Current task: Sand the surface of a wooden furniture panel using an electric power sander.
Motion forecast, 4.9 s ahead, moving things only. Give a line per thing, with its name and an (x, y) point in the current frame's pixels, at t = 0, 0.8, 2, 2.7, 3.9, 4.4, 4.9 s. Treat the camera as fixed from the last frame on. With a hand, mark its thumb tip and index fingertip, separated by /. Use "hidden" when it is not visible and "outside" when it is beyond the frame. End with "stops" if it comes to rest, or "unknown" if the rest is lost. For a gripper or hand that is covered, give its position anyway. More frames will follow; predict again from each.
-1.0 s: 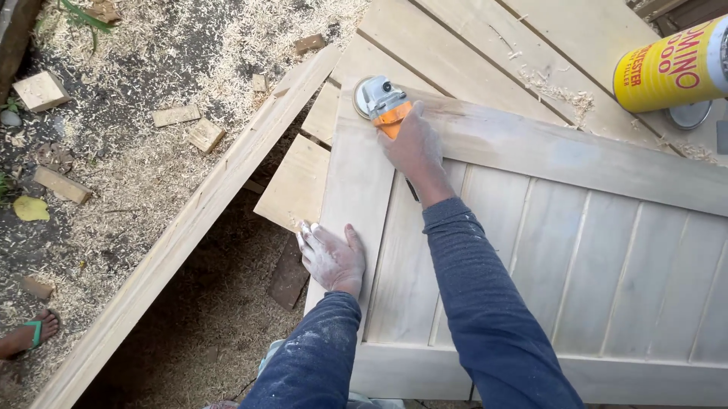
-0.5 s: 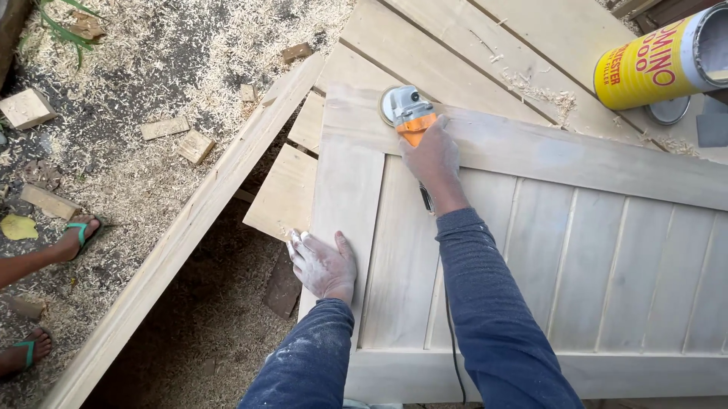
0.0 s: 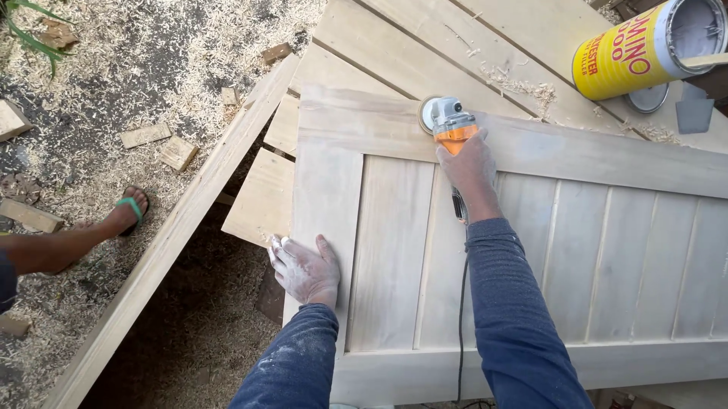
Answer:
right hand: (439, 149)/(482, 133) (469, 150)/(503, 142) (457, 169)/(489, 160) (421, 181)/(449, 170) (462, 139)/(497, 133) (396, 145)/(431, 126) (481, 149)/(511, 138)

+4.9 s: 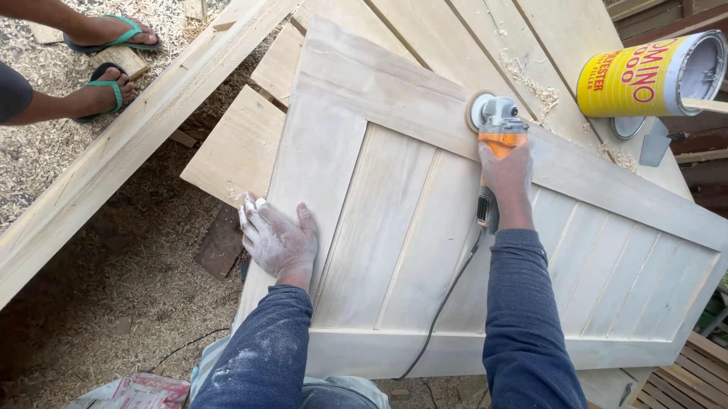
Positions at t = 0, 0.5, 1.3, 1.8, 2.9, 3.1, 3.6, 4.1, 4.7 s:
right hand: (482, 143)/(513, 139) (520, 161)/(547, 159) (460, 144)/(502, 141) (398, 123)/(447, 97) (532, 198)/(561, 194) (546, 184)/(570, 184) (536, 181)/(566, 181) (518, 194)/(551, 190) (458, 173)/(493, 166)

